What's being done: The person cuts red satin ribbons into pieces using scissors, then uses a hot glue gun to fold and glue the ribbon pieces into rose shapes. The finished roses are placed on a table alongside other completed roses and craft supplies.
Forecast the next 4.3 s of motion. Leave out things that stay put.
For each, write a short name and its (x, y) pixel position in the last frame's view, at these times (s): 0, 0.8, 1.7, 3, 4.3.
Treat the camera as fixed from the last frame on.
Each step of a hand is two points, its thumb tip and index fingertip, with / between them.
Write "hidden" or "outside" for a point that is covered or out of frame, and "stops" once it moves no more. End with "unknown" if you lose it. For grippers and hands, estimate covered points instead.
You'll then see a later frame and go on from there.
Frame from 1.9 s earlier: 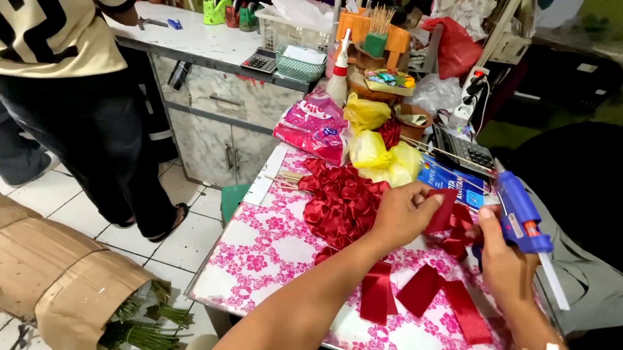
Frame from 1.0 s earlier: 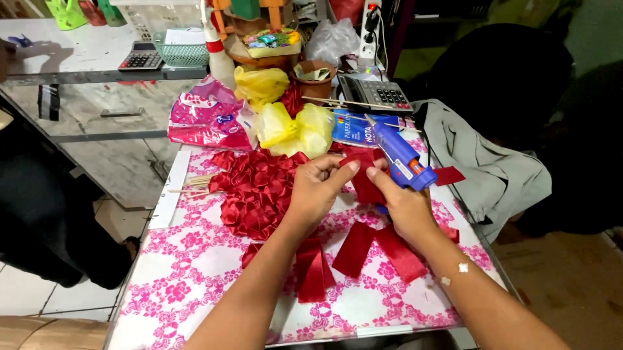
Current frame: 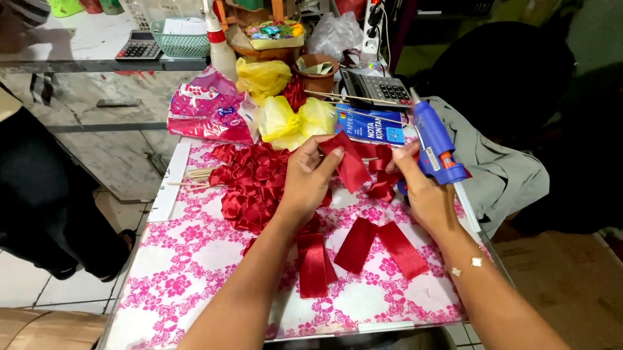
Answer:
blue hot glue gun: (434, 144) (425, 147) (425, 151) (395, 173) (428, 147)
red satin ribbon piece: (347, 162) (362, 175) (366, 165) (346, 152) (353, 146)
left hand: (341, 154)/(340, 142) (365, 164)/(364, 153) (356, 177)/(357, 147) (342, 153)/(344, 150) (363, 167)/(355, 147)
right hand: (391, 149)/(390, 163) (376, 162)/(394, 164) (378, 171)/(398, 164) (361, 181)/(378, 173) (382, 159)/(397, 165)

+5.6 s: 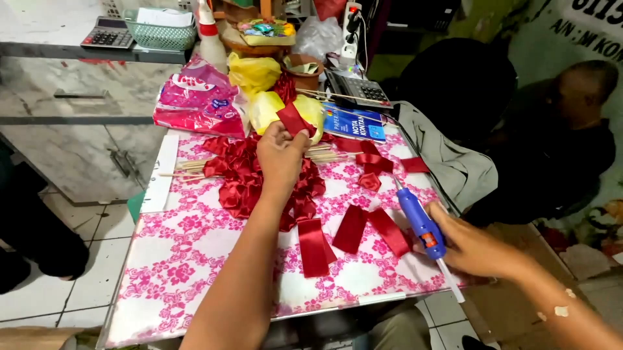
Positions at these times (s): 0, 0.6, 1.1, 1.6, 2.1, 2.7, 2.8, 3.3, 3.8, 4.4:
blue hot glue gun: (421, 222) (422, 218) (438, 218) (426, 213) (436, 213) (434, 224) (431, 227) (428, 224) stops
red satin ribbon piece: (295, 121) (292, 119) (299, 123) (300, 108) (318, 120) (328, 125) (327, 127) (327, 128) (333, 122) (340, 116)
left hand: (306, 131)/(296, 138) (306, 130)/(299, 125) (310, 134)/(301, 134) (312, 121)/(287, 105) (327, 136)/(308, 118) (337, 142)/(302, 100) (335, 141)/(307, 105) (330, 132)/(339, 127) (344, 144)/(339, 151) (355, 135)/(353, 122)
right hand: (425, 254)/(424, 234) (434, 246)/(434, 229) (443, 248)/(444, 223) (429, 241)/(435, 211) (451, 240)/(457, 224) (447, 250)/(451, 234) (444, 253)/(445, 229) (434, 231)/(419, 198) (172, 128)/(171, 117) (30, 71)/(73, 72)

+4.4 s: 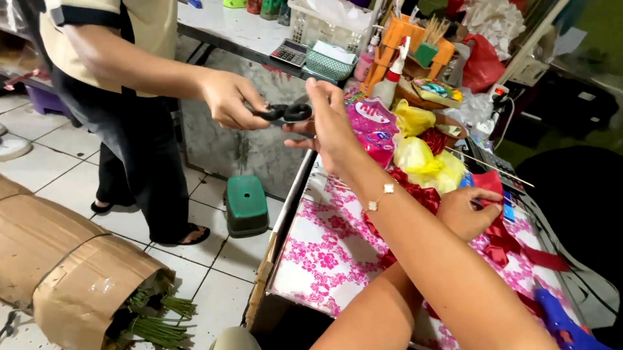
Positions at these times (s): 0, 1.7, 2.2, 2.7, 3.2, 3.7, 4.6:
black-handled scissors: (277, 113) hidden hidden outside outside outside outside
red satin ribbon piece: (488, 187) outside outside outside (500, 347) (480, 324) (483, 343)
left hand: (499, 209)/(500, 197) outside outside outside outside (530, 344)/(521, 327) outside/(502, 319)

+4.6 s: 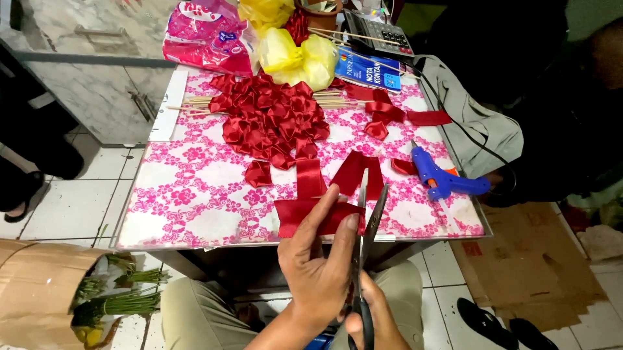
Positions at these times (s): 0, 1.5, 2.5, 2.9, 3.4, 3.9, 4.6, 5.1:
black-handled scissors: (357, 262) (435, 293) (470, 298) (449, 253) (380, 278) (381, 266) (394, 273) (372, 265)
red satin ribbon piece: (316, 218) (318, 178) hidden hidden hidden hidden hidden hidden
red satin ribbon piece: (349, 173) (349, 173) (360, 160) (339, 185) (332, 214) (343, 242) (331, 210) (339, 252)
red satin ribbon piece: (374, 178) (374, 178) (379, 169) (357, 177) (344, 179) (362, 212) (326, 173) (331, 176)
left hand: (350, 220)/(332, 190) (327, 188)/(336, 145) (381, 177)/(384, 127) (368, 203)/(367, 138) (356, 231)/(368, 147) (370, 262)/(379, 152) (334, 226)/(345, 160) (328, 272)/(364, 183)
right hand: (358, 320)/(339, 258) (404, 315)/(402, 300) (448, 281)/(433, 283) (426, 234)/(397, 245) (379, 277)/(358, 297) (380, 272)/(360, 292) (395, 265)/(375, 279) (377, 317)/(364, 289)

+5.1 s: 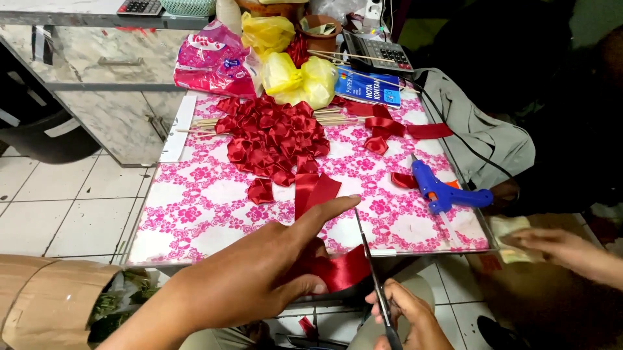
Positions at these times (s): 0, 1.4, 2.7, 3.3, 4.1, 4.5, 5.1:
black-handled scissors: (377, 282) (417, 316) hidden hidden (374, 293) (380, 283) (441, 337)
red satin ribbon piece: (336, 269) (273, 239) (372, 196) stops
red satin ribbon strip: (429, 130) (429, 130) (423, 134) (401, 98) (350, 227) (349, 234) (340, 246)
left hand: (324, 290)/(357, 202) (252, 243)/(280, 210) (410, 129)/(406, 120) (404, 114)/(397, 109) (372, 224)/(360, 233) (370, 234)/(352, 241) (363, 255)/(347, 251)
right hand: (382, 337)/(369, 307) (407, 312)/(392, 309) unknown

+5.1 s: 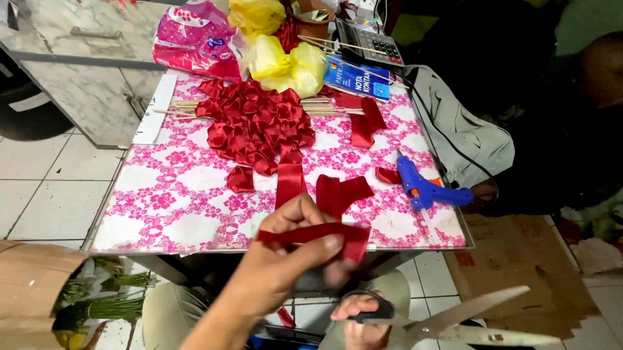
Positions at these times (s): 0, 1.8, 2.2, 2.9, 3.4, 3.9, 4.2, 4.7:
black-handled scissors: (414, 329) hidden (444, 274) (387, 250) (391, 243) (438, 280) (437, 288) (500, 167)
red satin ribbon strip: (316, 236) (310, 160) (310, 160) (310, 160) (310, 160) (310, 160) (310, 160) hidden
red satin ribbon piece: (361, 130) (336, 95) (331, 65) (347, 105) (365, 162) (341, 177) (337, 191) (328, 171)
left hand: (341, 246)/(325, 241) (336, 112)/(337, 93) (330, 90)/(321, 85) (375, 114)/(379, 106) (393, 177)/(406, 158) (358, 189)/(359, 190) (348, 199)/(355, 214) (332, 177)/(325, 176)

